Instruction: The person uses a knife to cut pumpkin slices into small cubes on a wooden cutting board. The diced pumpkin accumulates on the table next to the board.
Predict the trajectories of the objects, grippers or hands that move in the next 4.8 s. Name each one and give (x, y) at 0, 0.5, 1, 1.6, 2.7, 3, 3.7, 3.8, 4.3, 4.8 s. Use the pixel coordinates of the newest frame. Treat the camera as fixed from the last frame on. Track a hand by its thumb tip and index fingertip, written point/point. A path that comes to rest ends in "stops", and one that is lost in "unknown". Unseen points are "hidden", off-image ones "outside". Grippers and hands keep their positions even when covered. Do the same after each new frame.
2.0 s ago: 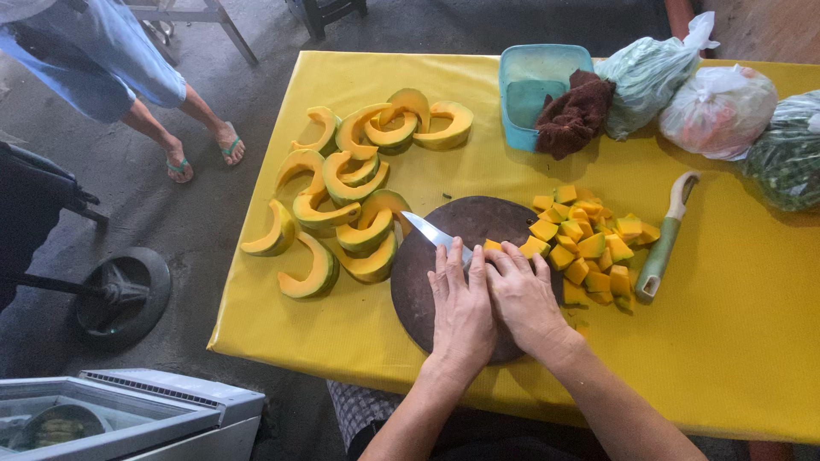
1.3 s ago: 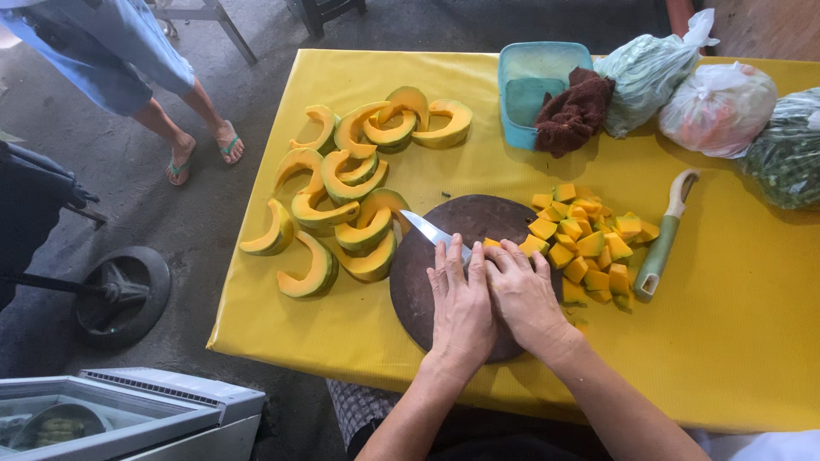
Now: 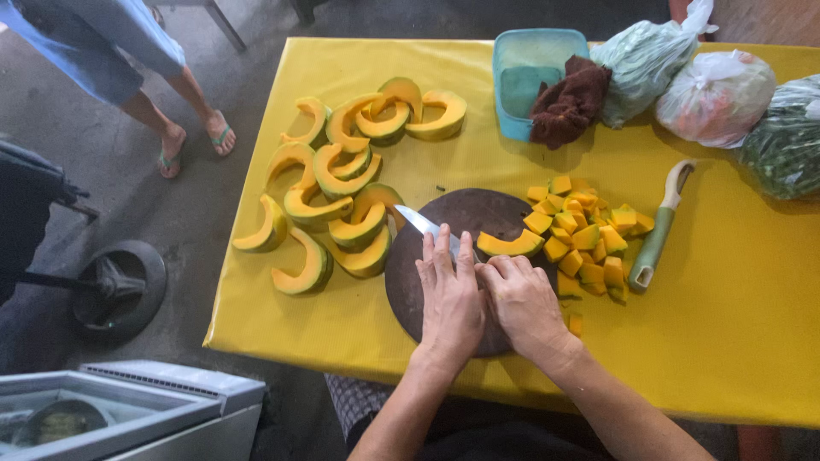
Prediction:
kitchen knife: (448, 242) (497, 258) (540, 273) (541, 271) (550, 260) (548, 276) (535, 247) (545, 256) (535, 256) (538, 269)
left hand: (476, 286)/(461, 235) (401, 258)/(380, 230) (504, 270)/(503, 254) (502, 270)/(508, 253) (509, 272)/(514, 259) (510, 270)/(515, 261) (511, 266)/(518, 260) (513, 264)/(516, 260) (516, 262)/(512, 263) (495, 255)/(501, 250)
right hand: (485, 289)/(477, 267) (511, 312)/(510, 275) (563, 312)/(567, 290) (574, 307)/(572, 296) (552, 282)/(566, 278) (578, 312)/(581, 302) (550, 282)/(561, 276) (546, 277)/(562, 271) (540, 281)/(555, 273) (539, 290)/(547, 291)

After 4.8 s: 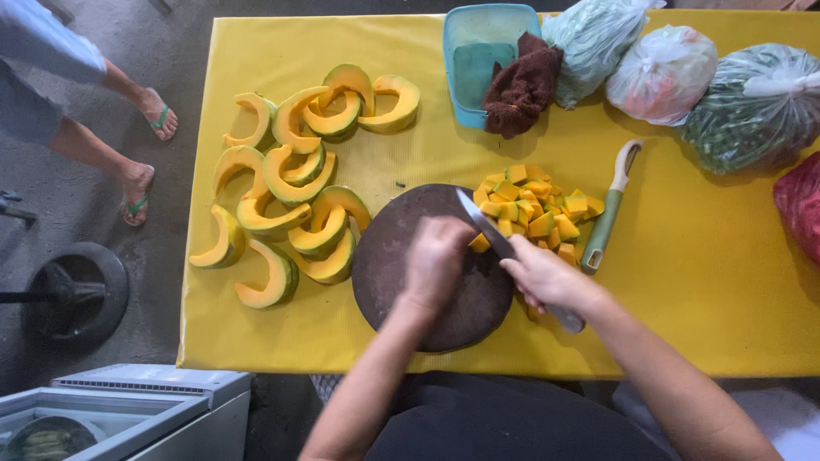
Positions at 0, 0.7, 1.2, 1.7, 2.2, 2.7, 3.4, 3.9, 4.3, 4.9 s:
kitchen knife: (502, 245) (553, 229) (547, 237) (526, 264) (517, 252) (518, 250) (515, 257) stops
crescent pumpkin slice: (342, 200) (348, 205) (408, 227) (481, 253) (481, 250) (478, 251) (473, 245) stops
pile of diced pumpkin: (536, 211) (541, 194) stops
left hand: (459, 241)/(465, 236) (337, 198)/(338, 192) (409, 207)/(431, 174) (490, 279)/(487, 258) (486, 274)/(487, 257) (484, 270)/(486, 256) (487, 265)/(487, 252) (487, 262)/(486, 249) stops
right hand: (504, 266)/(512, 266) (545, 245)/(558, 246) (545, 256)/(557, 253) (541, 297)/(553, 291) (534, 288)/(545, 279) (538, 287)/(547, 278) (532, 291)/(545, 280) (522, 279)/(532, 272) (524, 291)/(536, 280) (526, 288)/(537, 283)

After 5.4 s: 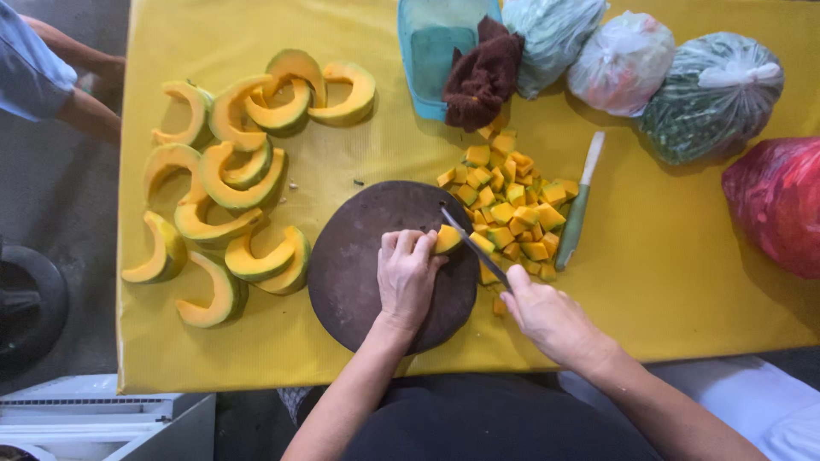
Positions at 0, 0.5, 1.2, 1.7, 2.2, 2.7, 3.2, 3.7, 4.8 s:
kitchen knife: (491, 264) (497, 254) (495, 259) (493, 248) (488, 244) (492, 253) (492, 259) (508, 234) (469, 239)
crescent pumpkin slice: (441, 241) (432, 243) (443, 246) (442, 241) (436, 246) (417, 249) (396, 275) (396, 275) hidden
crescent pumpkin slice: (259, 265) (259, 265) (259, 265) (259, 265) (259, 265) (259, 265) (241, 262) (318, 238) (428, 241)
left hand: (444, 259)/(436, 234) (439, 256)/(441, 239) (445, 251)/(445, 243) (445, 249)/(446, 241) (440, 250)/(442, 246) (438, 250)/(441, 245) (317, 265)/(313, 227) (364, 262)/(353, 230) (417, 259)/(422, 234)
right hand: (503, 297)/(518, 286) (502, 278)/(514, 276) (514, 294)/(526, 279) (499, 274)/(513, 263) (496, 275)/(511, 267) (504, 282)/(520, 273) (495, 284)/(506, 283) (511, 254)/(525, 222) (477, 269)/(490, 259)

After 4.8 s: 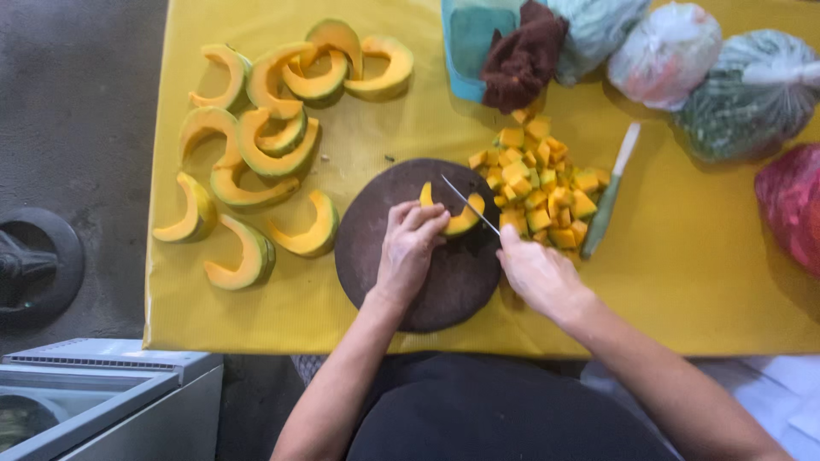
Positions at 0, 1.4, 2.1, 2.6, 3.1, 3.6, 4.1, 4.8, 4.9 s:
crescent pumpkin slice: (456, 223) (457, 226) (463, 219) (468, 218) (465, 217) (473, 216) stops
left hand: (438, 243)/(447, 217) (458, 237)/(459, 224) (463, 232)/(460, 224) stops
right hand: (497, 258)/(510, 249) (509, 247)/(521, 237) (517, 259)/(521, 248) (519, 260)/(524, 251) (506, 258)/(520, 246) (507, 247)/(524, 237) (502, 244)/(520, 241) (502, 263)/(518, 253) (495, 256)/(507, 245)

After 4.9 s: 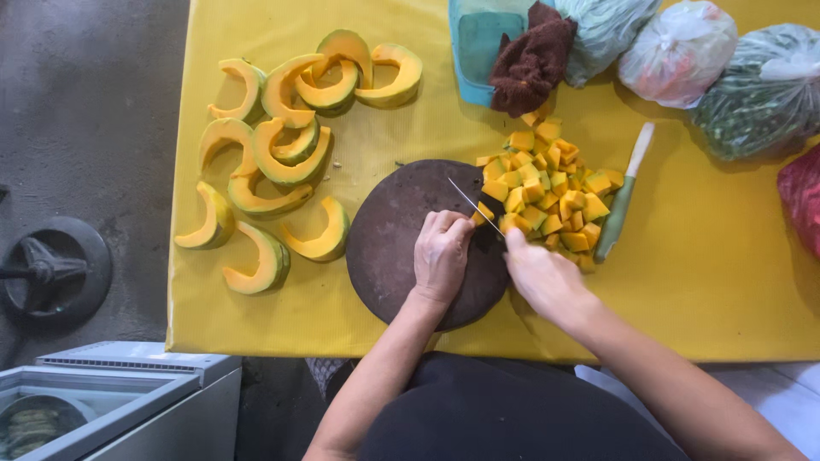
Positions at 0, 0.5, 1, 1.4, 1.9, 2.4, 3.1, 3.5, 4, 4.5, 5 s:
kitchen knife: (495, 227) (486, 228) (481, 232) (538, 214) (522, 224) (513, 215) (502, 223) (505, 220) (502, 224) (503, 223) (509, 233)
crescent pumpkin slice: (325, 242) (325, 242) (331, 221) (490, 243) (484, 233) (484, 230) (481, 231) (475, 225) (474, 224) (477, 223) (481, 225)
left hand: (469, 228)/(470, 226) (468, 232)/(468, 227) (329, 242)/(321, 214) (470, 248)/(483, 225) (468, 249)/(479, 227) (468, 249)/(479, 225) (472, 248)/(476, 227) (478, 242)/(477, 224) (475, 234)/(475, 223) (477, 233)/(476, 226) (474, 238)/(475, 230)
right hand: (506, 257)/(518, 246) (501, 257)/(511, 248) (497, 257)/(505, 241) (545, 242)/(560, 236) (539, 254)/(556, 246) (526, 239)/(538, 230) (526, 251)/(531, 243) (521, 254)/(532, 247) (518, 255)/(528, 245) (516, 257)/(528, 245) (524, 265)/(536, 254)

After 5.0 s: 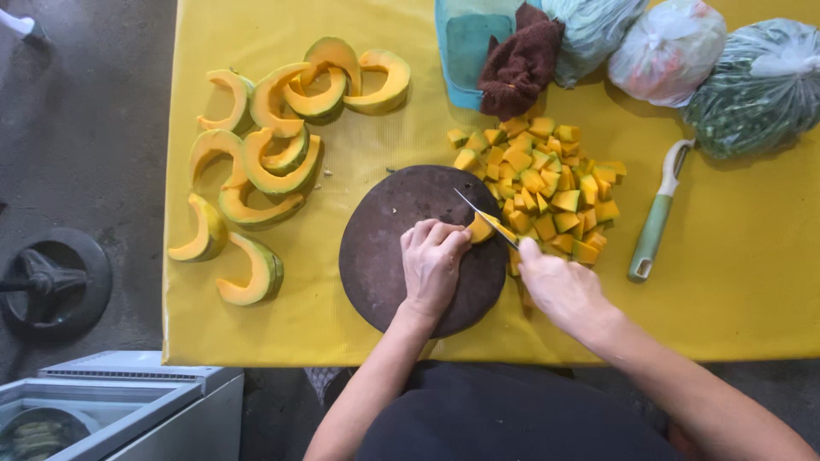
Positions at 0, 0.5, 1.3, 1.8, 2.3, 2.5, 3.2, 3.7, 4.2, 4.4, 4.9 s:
kitchen knife: (505, 236) (500, 238) (495, 216) (495, 214) (499, 233) (477, 258) (499, 238) (492, 231) stops
crescent pumpkin slice: (389, 88) (389, 88) (389, 88) (389, 88) (389, 88) (397, 74) (465, 250) (465, 246) (457, 244) stops
left hand: (469, 243)/(469, 235) (469, 247)/(469, 238) (458, 246)/(464, 238) (463, 240)/(462, 240) (426, 171)/(433, 169) (416, 115)/(388, 76) (459, 274)/(461, 240) (460, 264)/(461, 245) (466, 260)/(466, 242) (464, 262)/(470, 243) (460, 255)/(464, 241)
right hand: (521, 268)/(533, 257) (523, 267)/(531, 258) (505, 242)/(519, 231) (505, 240)/(521, 229) (501, 250)/(516, 239) (488, 280)/(505, 274) (512, 266)/(527, 258) (506, 254)/(515, 246) (506, 262)/(518, 254) (496, 247)/(509, 238) (498, 251)/(512, 240)

